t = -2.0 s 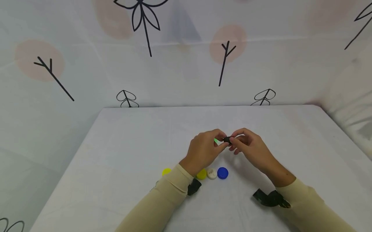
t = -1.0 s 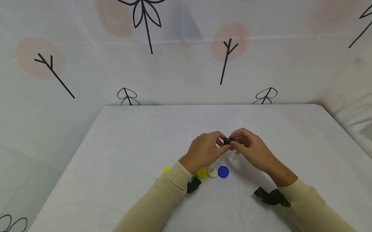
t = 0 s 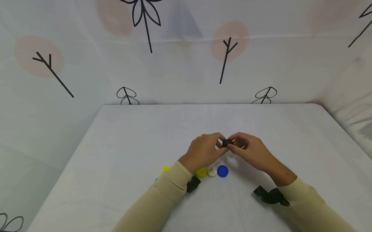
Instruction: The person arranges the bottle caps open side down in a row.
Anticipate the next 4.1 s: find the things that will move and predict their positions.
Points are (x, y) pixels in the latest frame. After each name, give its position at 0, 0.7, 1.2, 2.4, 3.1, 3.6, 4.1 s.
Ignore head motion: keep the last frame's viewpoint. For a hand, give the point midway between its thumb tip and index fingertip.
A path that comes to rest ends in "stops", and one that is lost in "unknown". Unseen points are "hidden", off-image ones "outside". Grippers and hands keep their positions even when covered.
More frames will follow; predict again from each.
black bottle cap: (227, 143) (227, 145) (227, 146) (230, 146) (231, 151) (233, 157) (234, 165)
left hand: (232, 147) (231, 149) (231, 149) (234, 148) (234, 153) (238, 159) (238, 167)
right hand: (232, 145) (232, 147) (232, 149) (236, 149) (237, 155) (239, 160) (241, 168)

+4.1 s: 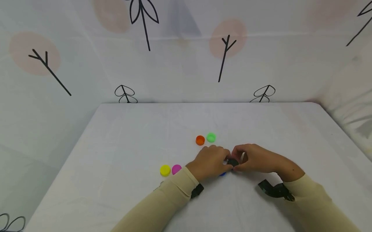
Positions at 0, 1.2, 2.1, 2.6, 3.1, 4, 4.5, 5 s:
orange bottle cap: (200, 140) (200, 140) (200, 140) (202, 141) (202, 142) (205, 138) (205, 136) (207, 135)
left hand: (237, 166) (224, 140) (205, 140) (205, 143) (205, 143) (209, 140) (210, 139) (211, 137)
right hand: (239, 167) (230, 149) (210, 142) (210, 145) (210, 145) (212, 139) (213, 136) (214, 134)

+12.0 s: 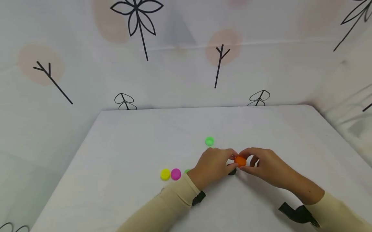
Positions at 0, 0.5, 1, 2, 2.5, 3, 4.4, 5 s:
orange bottle cap: (240, 161) (243, 170) stops
left hand: (244, 161) (248, 172) (241, 163) (212, 142) (212, 144) (214, 135) (217, 137) (217, 140)
right hand: (245, 165) (247, 172) (246, 169) (217, 144) (215, 144) (217, 138) (217, 135) (221, 139)

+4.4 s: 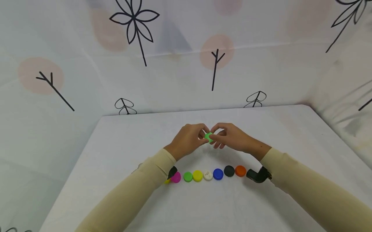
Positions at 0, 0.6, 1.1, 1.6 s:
light green bottle cap: (209, 137) (212, 139) (224, 148) (245, 159)
left hand: (215, 138) (215, 141) (229, 150) (248, 161)
right hand: (214, 136) (219, 141) (232, 149) (251, 162)

